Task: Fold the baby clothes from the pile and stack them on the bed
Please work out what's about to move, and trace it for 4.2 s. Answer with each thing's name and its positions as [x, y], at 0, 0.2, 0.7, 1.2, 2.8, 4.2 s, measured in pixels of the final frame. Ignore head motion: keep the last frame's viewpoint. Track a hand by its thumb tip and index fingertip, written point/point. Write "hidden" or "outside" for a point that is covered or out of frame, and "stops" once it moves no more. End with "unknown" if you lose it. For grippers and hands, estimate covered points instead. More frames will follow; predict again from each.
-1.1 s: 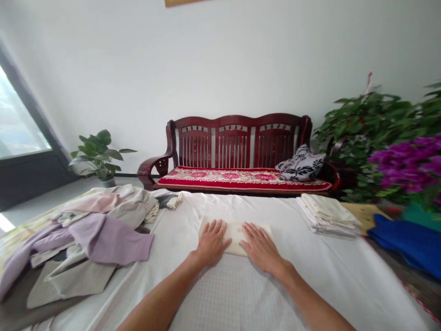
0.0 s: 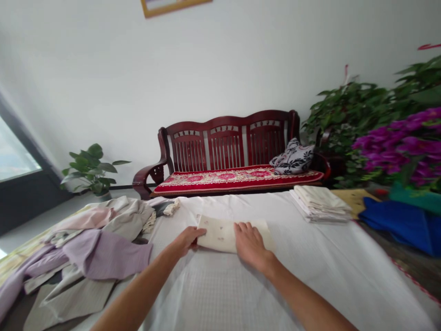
cream patterned baby garment: [231, 236] [232, 235] [237, 231] [252, 241] [255, 235] [236, 237]
right hand: [239, 238]/[234, 225] [237, 235]/[230, 223] [233, 235]/[228, 229] [256, 216]/[247, 222] [267, 241]/[266, 228] [251, 226]/[249, 221]

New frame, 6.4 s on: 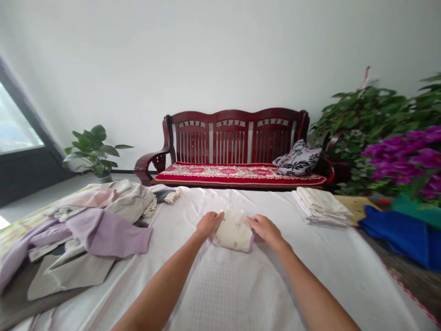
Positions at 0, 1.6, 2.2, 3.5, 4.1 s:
cream patterned baby garment: [234, 232] [236, 231] [238, 217] [255, 240] [259, 231]
left hand: [222, 215]/[220, 225] [231, 219]/[224, 200] [222, 217]/[229, 206] [242, 224]/[245, 229] [247, 220]/[252, 224]
right hand: [246, 220]/[250, 227] [244, 222]/[243, 208] [248, 219]/[245, 213] [265, 220]/[264, 214] [268, 243]/[258, 221]

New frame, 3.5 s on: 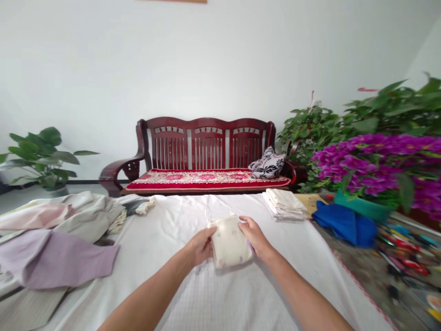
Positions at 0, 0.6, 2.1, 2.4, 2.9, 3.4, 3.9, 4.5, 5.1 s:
cream patterned baby garment: [230, 243] [232, 233] [280, 197] stops
left hand: [218, 229]/[221, 233] [222, 224]/[227, 227] [198, 246]/[205, 240] stops
right hand: [239, 222]/[239, 217] [240, 244]/[231, 224] [290, 205]/[280, 192] [288, 187]/[282, 183] unknown

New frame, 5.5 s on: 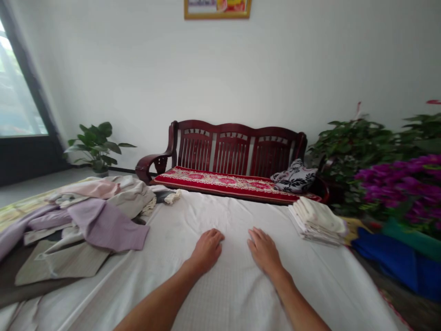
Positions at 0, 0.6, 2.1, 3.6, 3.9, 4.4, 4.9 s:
white baby shirt with pink sleeves: [93, 189] [93, 189] [98, 188] [120, 214] [120, 215] [136, 215] [163, 242]
left hand: [219, 245]/[225, 242] [211, 239]/[217, 230] [128, 177]/[126, 176] [163, 245]/[174, 237] [161, 235]/[165, 226] [186, 219]/[188, 221] [198, 264]/[211, 250]

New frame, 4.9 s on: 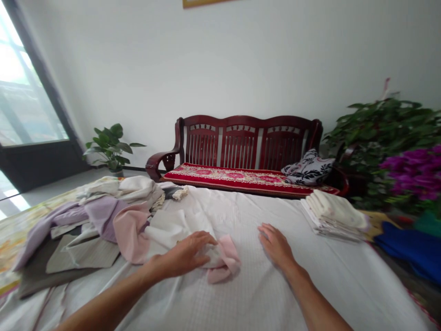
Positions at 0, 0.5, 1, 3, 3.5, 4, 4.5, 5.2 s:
white baby shirt with pink sleeves: [172, 236] [171, 237] [186, 236] [231, 245] [234, 247] stops
left hand: [205, 258]/[217, 245] [219, 268]/[220, 254] [198, 210]/[195, 209] [201, 207]/[199, 206] [220, 247]/[222, 231] [221, 272]/[232, 260] [232, 320]/[247, 281] [233, 315]/[251, 300]
right hand: [262, 234]/[257, 228] [261, 235]/[257, 228] [261, 236]/[256, 229] [264, 197]/[262, 194] [244, 245]/[246, 228] [268, 241]/[260, 235] [287, 229]/[280, 226] [271, 211]/[271, 216]

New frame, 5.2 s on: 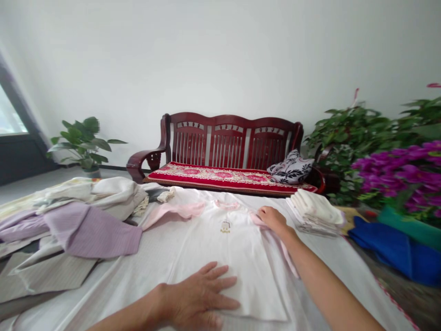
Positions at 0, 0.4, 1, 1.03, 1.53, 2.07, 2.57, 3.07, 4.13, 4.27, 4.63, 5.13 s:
white baby shirt with pink sleeves: [226, 250] [226, 249] [225, 247] [225, 246] [224, 245] [224, 244] [223, 246] [217, 246] [216, 248] [215, 248] [216, 247] [217, 245]
left hand: [224, 327]/[242, 307] [223, 232]/[226, 222] [209, 203]/[212, 201] [209, 202]/[210, 199] [206, 197]/[206, 197] [218, 207]/[218, 200] [210, 214]/[214, 206] [162, 210]/[159, 214] [178, 222]/[186, 220] [175, 219]/[181, 219] [170, 218]/[178, 218] [158, 205]/[159, 207]
right hand: [260, 211]/[259, 216] [249, 211]/[252, 211] [246, 204]/[248, 209] [245, 204]/[247, 209] [243, 203]/[244, 203] [228, 213]/[231, 202] [234, 216]/[238, 205] [230, 222]/[231, 213] [231, 223]/[232, 214] [231, 222]/[229, 214] [193, 224]/[193, 220] [186, 233]/[184, 222]

